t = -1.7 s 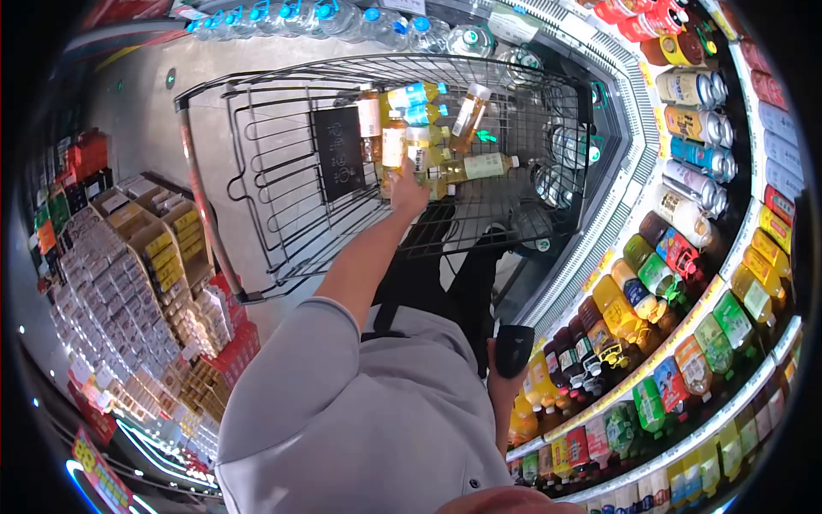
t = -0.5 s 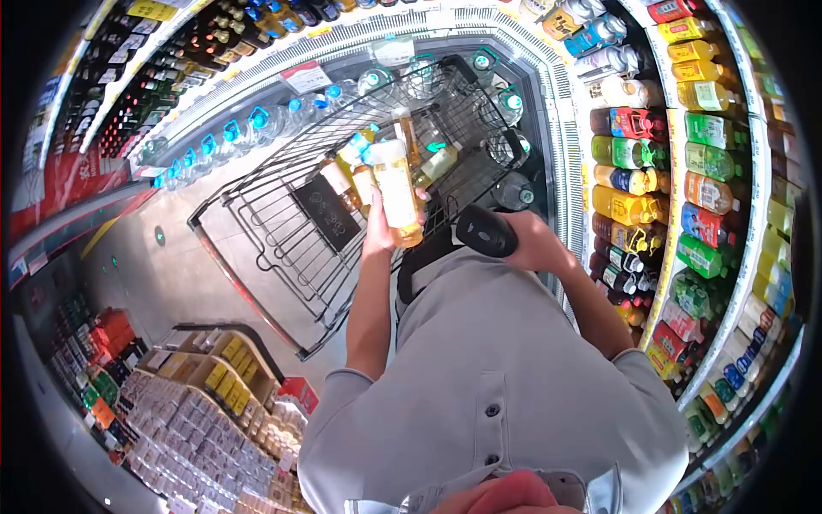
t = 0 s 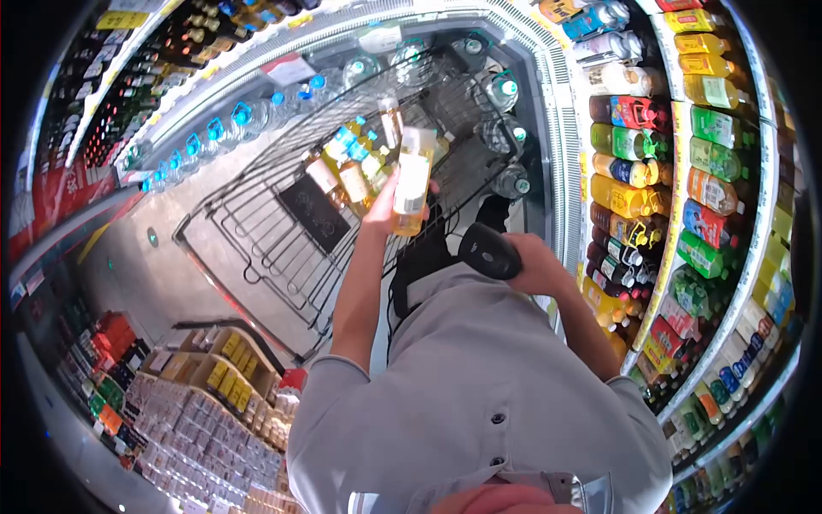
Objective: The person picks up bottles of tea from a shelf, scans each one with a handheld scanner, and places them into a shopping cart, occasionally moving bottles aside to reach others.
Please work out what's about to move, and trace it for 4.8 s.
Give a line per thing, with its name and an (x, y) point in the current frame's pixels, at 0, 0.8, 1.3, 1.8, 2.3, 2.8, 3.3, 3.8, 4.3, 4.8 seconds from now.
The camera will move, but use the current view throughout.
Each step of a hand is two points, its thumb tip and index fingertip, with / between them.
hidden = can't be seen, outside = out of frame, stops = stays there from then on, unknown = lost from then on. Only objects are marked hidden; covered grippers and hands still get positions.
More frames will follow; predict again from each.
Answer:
yellow tea bottle with wide white cap: (412, 182) (654, 189) (761, 263) (740, 247) hidden hidden hidden hidden hidden hidden
black handheld scanner: (489, 252) (624, 242) (706, 250) (696, 250) (705, 271) (684, 291) (670, 302) (676, 283) (669, 258) (652, 211)
left hand: (396, 165)/(426, 169) (581, 201)/(631, 183) (732, 262)/(758, 203) (725, 233)/(724, 211) unknown
right hand: (504, 276)/(494, 255) (601, 263)/(620, 224) (691, 249)/(707, 238) (692, 247)/(696, 234) (702, 264)/(706, 256) (673, 278)/(680, 278) (666, 287)/(669, 287) (672, 273)/(672, 271) (665, 256)/(665, 250) (641, 220)/(642, 210)

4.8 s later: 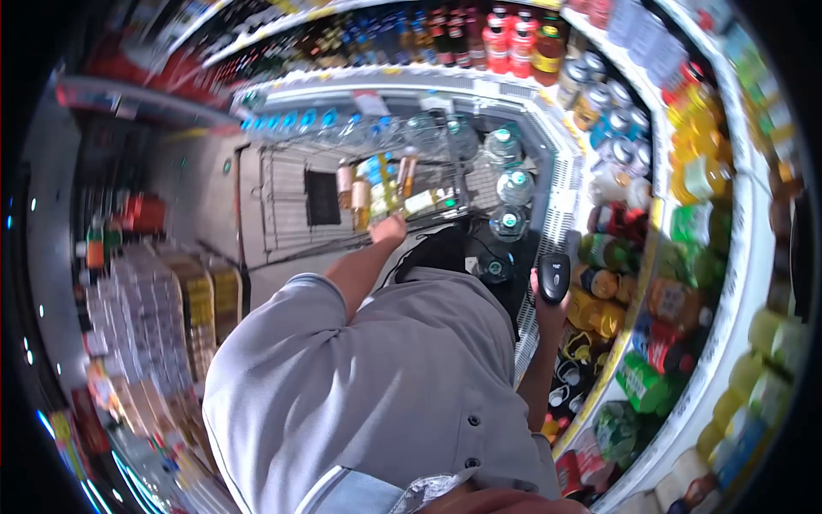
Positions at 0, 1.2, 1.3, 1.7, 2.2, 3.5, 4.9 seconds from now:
black handheld scanner: (554, 276) (409, 225) (405, 223) (386, 220) (404, 208) (547, 298) (594, 326)
amber tea bottle with beige label: (361, 199) (353, 191) (354, 192) (361, 187) (340, 163) (540, 255) (580, 308)
left hand: (399, 215)/(394, 224) (359, 210)/(350, 209) (362, 208)/(352, 206) (374, 197)/(375, 197) (332, 192)/(364, 176) (504, 272)/(544, 248) (557, 323)/(583, 278)
right hand: (533, 278)/(542, 272) (409, 237)/(408, 215) (404, 233)/(407, 212) (391, 226)/(393, 210) (400, 225)/(412, 211) (518, 288)/(536, 281) (572, 315)/(583, 307)

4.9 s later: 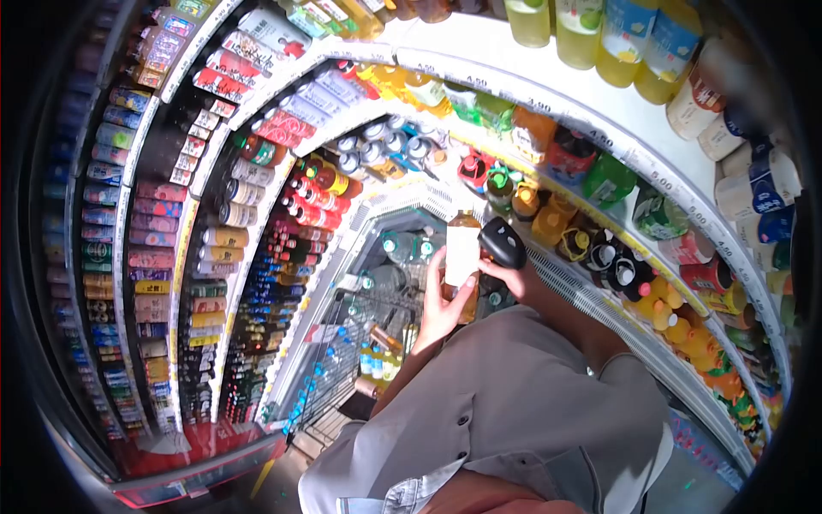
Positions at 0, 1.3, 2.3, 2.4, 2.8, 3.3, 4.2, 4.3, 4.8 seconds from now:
black handheld scanner: (502, 243) (535, 228) (402, 326) (395, 337) (377, 359) (403, 333) (524, 287) (524, 287) (504, 285)
amber tea bottle with beige label: (462, 261) (467, 202) (365, 325) (365, 328) (351, 338) (356, 331) outside outside outside
left hand: (474, 284)/(444, 249) (487, 226)/(462, 195) (379, 339)/(374, 325) (379, 344)/(371, 331) (367, 360)/(357, 337) (370, 342)/(366, 324) (450, 15)/outside (462, 12)/outside (453, 7)/outside
right hand: (480, 265)/(481, 251) (516, 240)/(512, 227) (389, 342)/(393, 326) (381, 353)/(387, 337) (366, 366)/(370, 356) (392, 344)/(393, 331) (506, 304)/(507, 283) (503, 302)/(506, 282) (483, 292)/(487, 280)

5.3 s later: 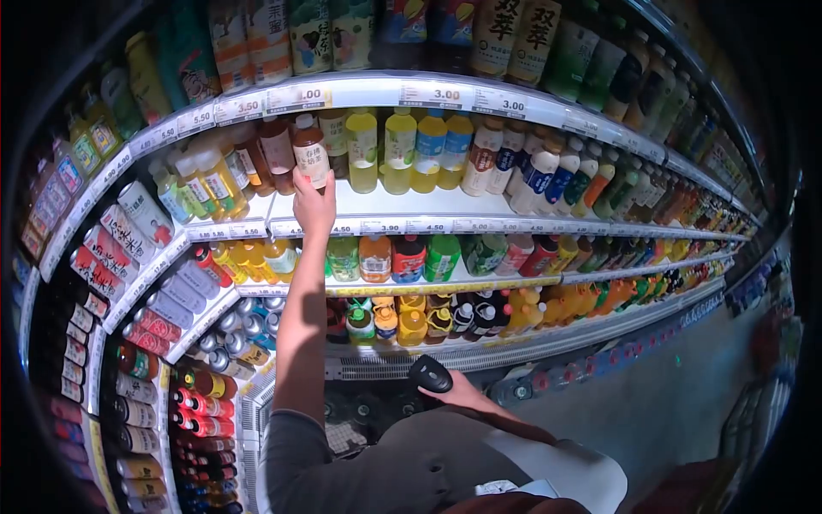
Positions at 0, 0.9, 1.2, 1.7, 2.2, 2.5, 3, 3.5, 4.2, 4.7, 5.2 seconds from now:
left hand: (332, 175)/(296, 166) (337, 178)/(297, 165) (339, 179)/(302, 168) (270, 140)/(260, 126) (285, 161)/(276, 146) (278, 153)/(268, 140) (288, 169)/(278, 146) (283, 184)/(280, 153) (316, 245)/(286, 230) (331, 233)/(288, 232) (330, 236)/(287, 231)
right hand: (421, 390)/(423, 381) (410, 391)/(412, 383) (410, 392)/(411, 381) (425, 380)/(424, 371) (425, 375)/(424, 363) (424, 376)/(423, 364) (423, 384)/(422, 375) (431, 378)/(429, 368) (423, 399)/(421, 387) stops

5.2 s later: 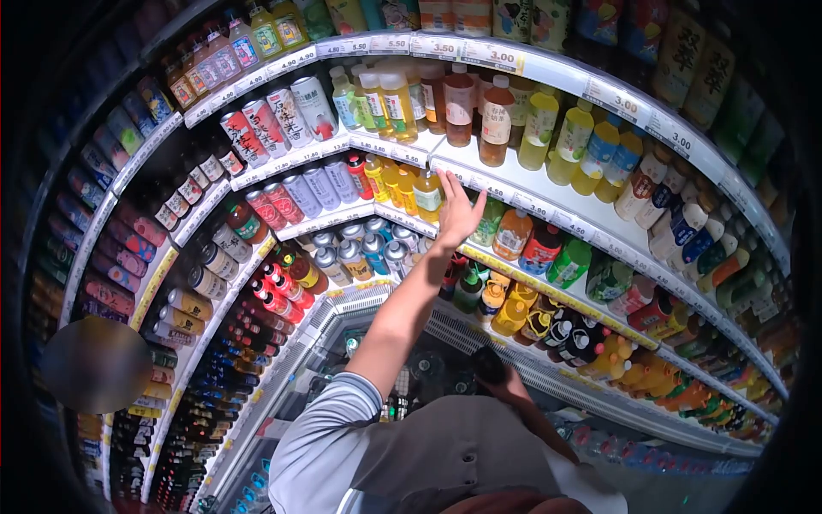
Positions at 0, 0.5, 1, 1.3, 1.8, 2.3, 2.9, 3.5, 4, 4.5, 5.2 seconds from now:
left hand: (482, 192)/(445, 171) (482, 200)/(446, 172) (480, 203)/(445, 172) (479, 204)/(445, 172) (479, 206)/(445, 172) stops

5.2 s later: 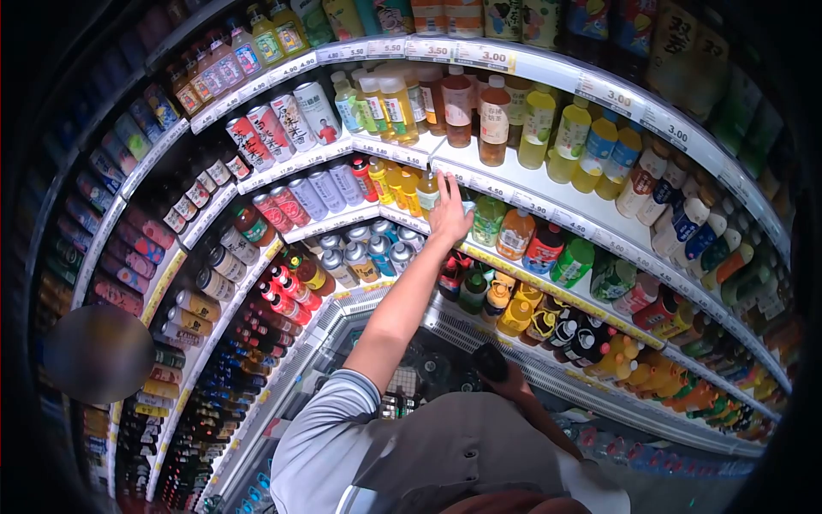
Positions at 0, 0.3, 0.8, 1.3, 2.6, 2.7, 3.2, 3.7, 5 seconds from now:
black handheld scanner: (491, 362) (489, 362) (506, 356) (529, 355) (528, 350) (524, 352) (501, 359) (433, 397) (445, 448)
amber tea bottle with beige label: (493, 122) (493, 122) (493, 122) (493, 122) (442, 116) (439, 117) (439, 117) hidden hidden
left hand: (469, 213)/(445, 173) (464, 213)/(445, 174) (488, 140)/(466, 129) (466, 122)/(450, 118) (468, 152)/(451, 135) (467, 151)/(448, 135) (427, 268)/(402, 251) (336, 479)/(322, 481) (386, 443)/(372, 432)
right hand: (479, 378)/(485, 365) (479, 377)/(485, 365) (494, 369)/(500, 357) (517, 364)/(522, 355) (520, 359)/(521, 351) (516, 360)/(519, 351) (498, 370)/(502, 358) (425, 412)/(429, 405) (442, 460)/(441, 456)

